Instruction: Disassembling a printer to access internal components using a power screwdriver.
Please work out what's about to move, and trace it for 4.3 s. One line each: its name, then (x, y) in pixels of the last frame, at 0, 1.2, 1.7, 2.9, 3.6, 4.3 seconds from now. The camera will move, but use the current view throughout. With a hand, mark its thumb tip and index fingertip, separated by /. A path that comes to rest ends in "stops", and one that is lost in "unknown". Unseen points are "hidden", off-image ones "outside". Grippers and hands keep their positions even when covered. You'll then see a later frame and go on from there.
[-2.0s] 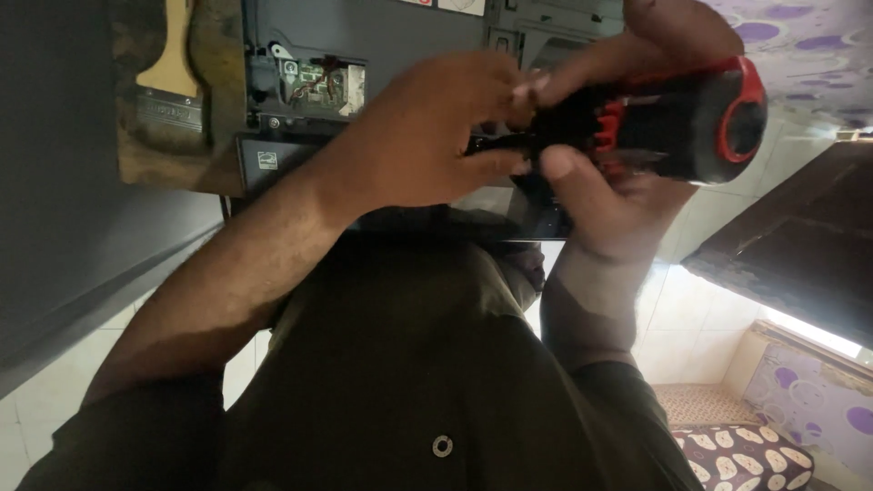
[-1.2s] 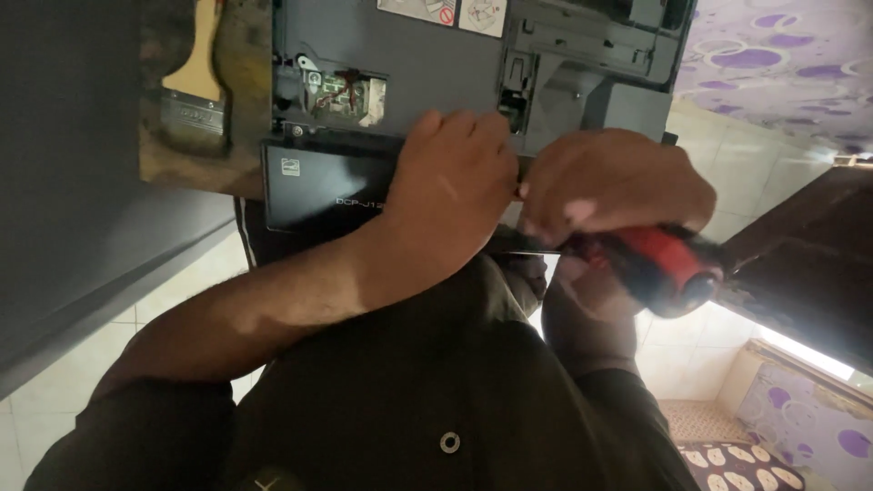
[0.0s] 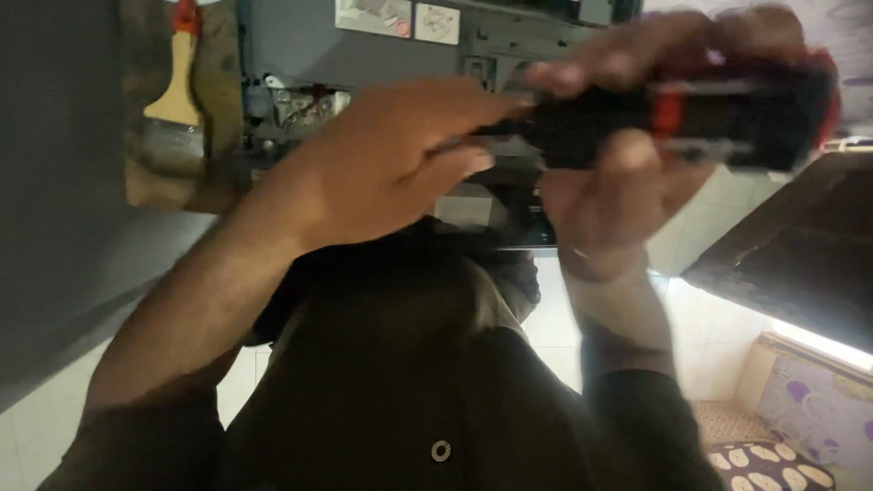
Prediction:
black and red screwdriver: (668, 120) (205, 48) (201, 29) (220, 89) hidden hidden
left hand: (485, 150)/(519, 120) (267, 122)/(230, 159) (267, 122)/(248, 145) (271, 137)/(256, 159) (252, 135)/(271, 129) (292, 129)/(223, 146)
right hand: (613, 140)/(666, 69) (140, 113)/(136, 61) (133, 97)/(128, 52) (179, 143)/(159, 100) (134, 167)/(121, 54) unknown

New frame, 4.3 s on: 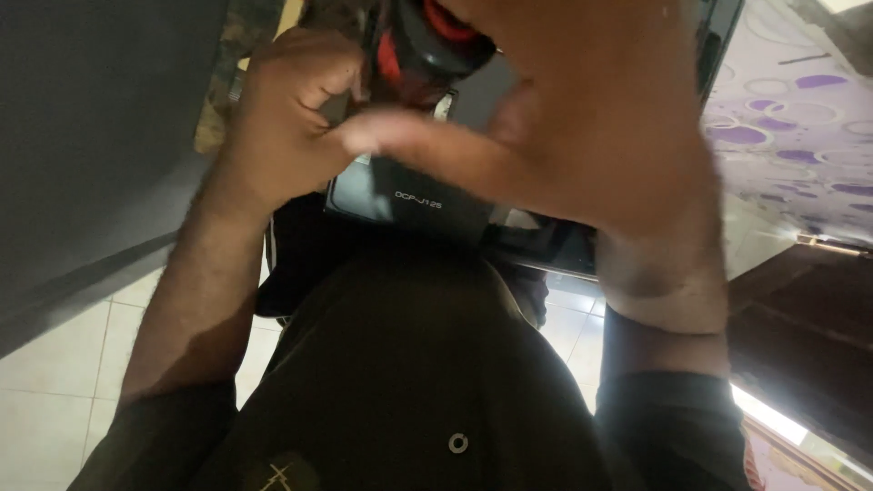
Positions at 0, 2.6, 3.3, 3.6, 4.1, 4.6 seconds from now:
black and red screwdriver: hidden (420, 59) (488, 108) (648, 98) (772, 260) (773, 263)
left hand: (420, 119)/(347, 118) (361, 133)/(342, 123) (372, 120)/(351, 123) (373, 136)/(358, 128) (350, 121)/(318, 114) (359, 123)/(306, 127)

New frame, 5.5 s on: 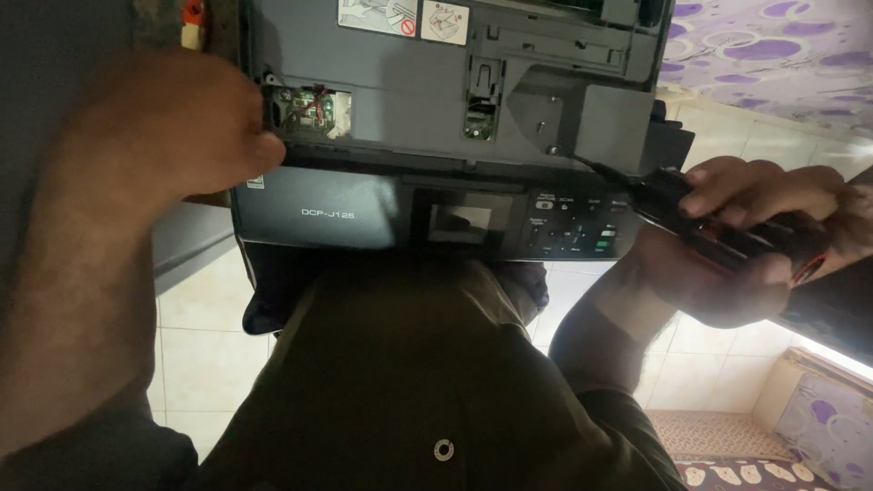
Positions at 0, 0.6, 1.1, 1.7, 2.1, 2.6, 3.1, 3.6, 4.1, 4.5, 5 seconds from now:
black and red screwdriver: (723, 224) (708, 217) (709, 208) (713, 209) (723, 221) (719, 176) (710, 180) (710, 173) (698, 165) (687, 170) (688, 168)
left hand: (268, 145)/(223, 165) (267, 145)/(248, 149) (221, 135)/(240, 151) (258, 141)/(231, 161) (518, 96)/(529, 108) (600, 162)/(601, 148) (591, 171)/(590, 168) (595, 167)/(583, 167) (584, 163)/(584, 165) (586, 170)/(585, 161) (584, 170)/(605, 153)
right hand: (779, 261)/(833, 216) (758, 241)/(830, 199) (745, 223)/(816, 183) (746, 227)/(812, 184) (762, 273)/(867, 183) (771, 175)/(840, 138) (766, 189)/(830, 136) (766, 187)/(826, 127) (743, 210)/(799, 140) (717, 161)/(771, 143) (739, 192)/(767, 139)

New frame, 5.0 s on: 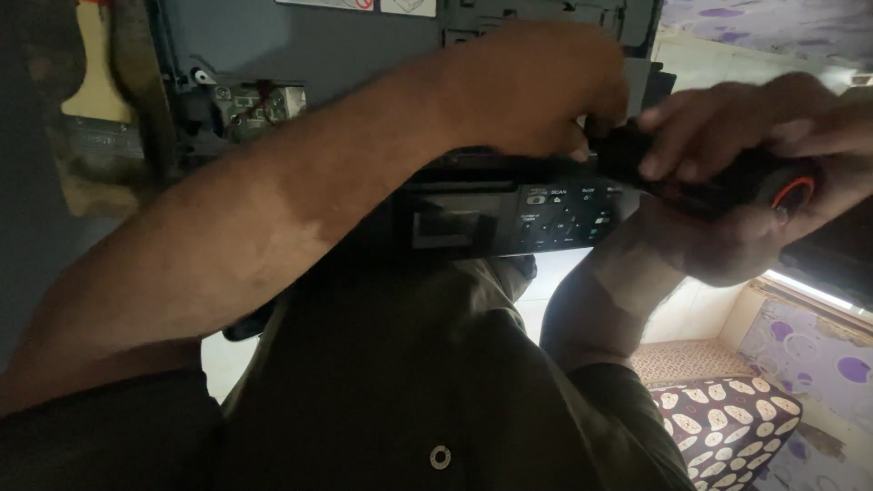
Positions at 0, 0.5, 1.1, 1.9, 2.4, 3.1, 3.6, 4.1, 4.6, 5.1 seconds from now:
black and red screwdriver: (709, 175) (715, 139) (702, 154) (729, 173) (728, 174) (742, 161) (736, 142) (740, 154) (758, 140) (753, 127)
left hand: (579, 153)/(602, 132) (582, 138)/(589, 129) (592, 150)/(593, 141) (599, 152)/(596, 157) (599, 157)/(616, 134) (603, 155)/(593, 130) (606, 147)/(584, 138) (598, 151)/(606, 150) (592, 146)/(606, 137) (596, 143)/(602, 136)
right hand: (769, 206)/(801, 143) (742, 148)/(762, 57) (698, 197)/(696, 121) (755, 238)/(751, 172) (784, 189)/(870, 141) (727, 175)/(849, 132) (696, 159)/(827, 89) (680, 213)/(834, 59) (694, 159)/(857, 54) (683, 157)/(855, 60)

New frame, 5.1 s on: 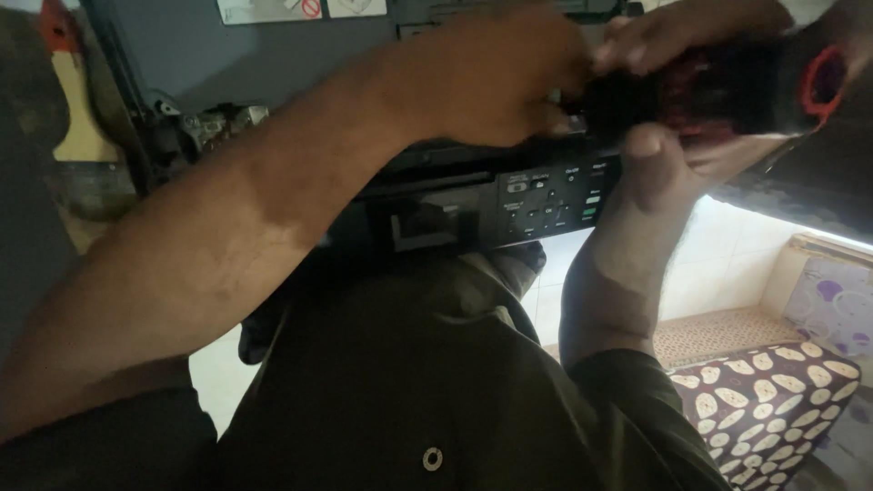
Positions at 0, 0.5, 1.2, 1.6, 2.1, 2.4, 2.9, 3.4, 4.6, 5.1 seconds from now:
black and red screwdriver: (709, 93) (708, 76) (711, 129) (684, 148) (685, 125) (694, 81) (671, 138) (748, 70) hidden hidden
left hand: (566, 127)/(573, 118) (550, 106)/(578, 104) (507, 113)/(506, 125) (510, 118)/(508, 133) (512, 111)/(510, 127) (519, 115)/(516, 128) (556, 106)/(548, 116) (518, 90)/(514, 100) unknown
right hand: (643, 132)/(806, 6) (628, 150)/(813, 8) (678, 159)/(774, 21) (698, 212)/(644, 96) (838, 174)/(642, 92) outside/(635, 49) (804, 175)/(589, 142) outside/(655, 89) (642, 114)/(654, 79) (497, 198)/(517, 145)

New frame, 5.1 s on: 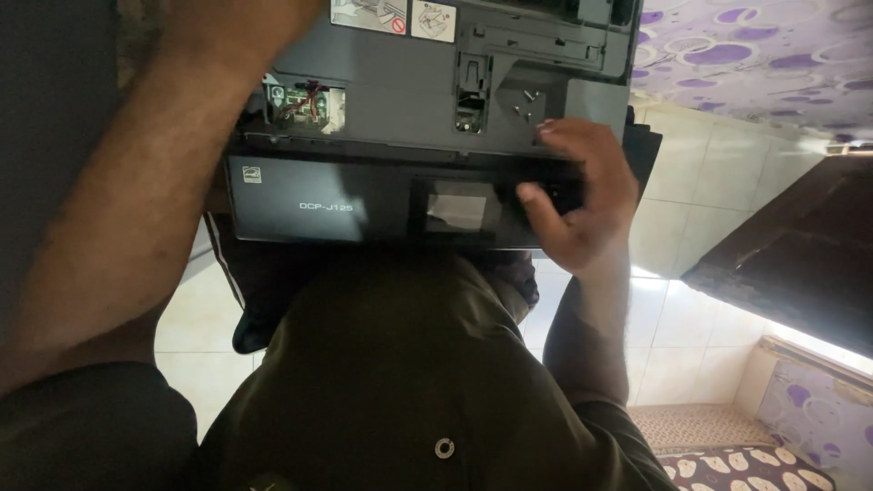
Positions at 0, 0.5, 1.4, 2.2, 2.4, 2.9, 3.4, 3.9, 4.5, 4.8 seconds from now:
black printer control panel: (430, 205) (429, 206) (445, 197) (450, 165) (454, 161) (457, 160) (458, 156) (456, 143) stops
right hand: (523, 183)/(545, 141) (510, 267)/(549, 158) (571, 249)/(600, 152) (456, 223)/(483, 230) (452, 222)/(467, 214) (450, 220)/(454, 213) (468, 220)/(478, 232) (413, 249)/(408, 220) (386, 202)/(384, 197) (393, 201)/(381, 196)

